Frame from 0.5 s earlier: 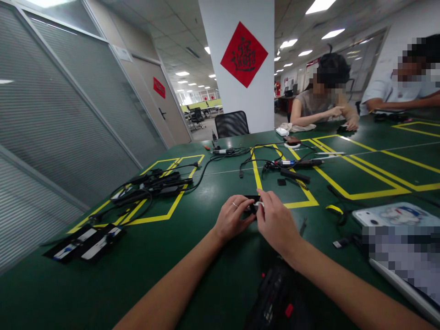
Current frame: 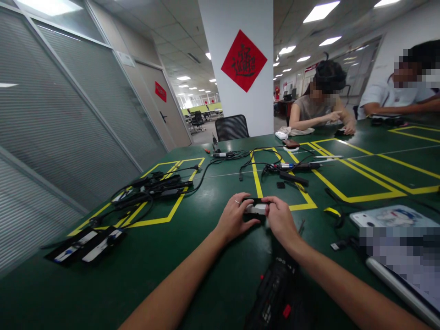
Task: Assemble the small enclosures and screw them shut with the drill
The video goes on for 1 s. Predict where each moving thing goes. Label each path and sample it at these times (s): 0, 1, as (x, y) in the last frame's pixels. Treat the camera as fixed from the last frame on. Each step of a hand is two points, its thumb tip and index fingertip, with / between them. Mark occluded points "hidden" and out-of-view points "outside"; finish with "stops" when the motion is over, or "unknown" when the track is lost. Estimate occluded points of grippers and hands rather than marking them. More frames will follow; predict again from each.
left hand: (258, 220)/(256, 202) (249, 213)/(247, 207)
right hand: (271, 203)/(262, 201) (256, 213)/(257, 210)

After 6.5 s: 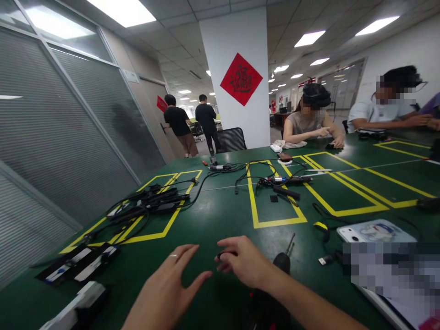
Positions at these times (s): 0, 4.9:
right hand: (222, 256)/(216, 244) (233, 250)/(227, 251)

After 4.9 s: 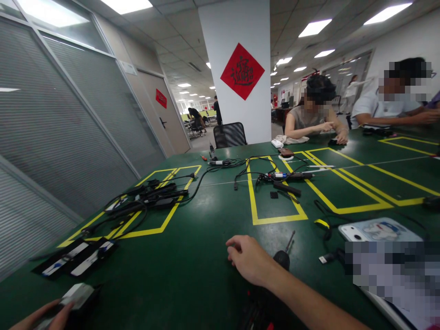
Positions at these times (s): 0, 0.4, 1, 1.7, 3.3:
right hand: (230, 248)/(225, 248) (231, 246)/(225, 244) (252, 234)/(245, 228) (251, 236)/(245, 233) (244, 237)/(245, 237)

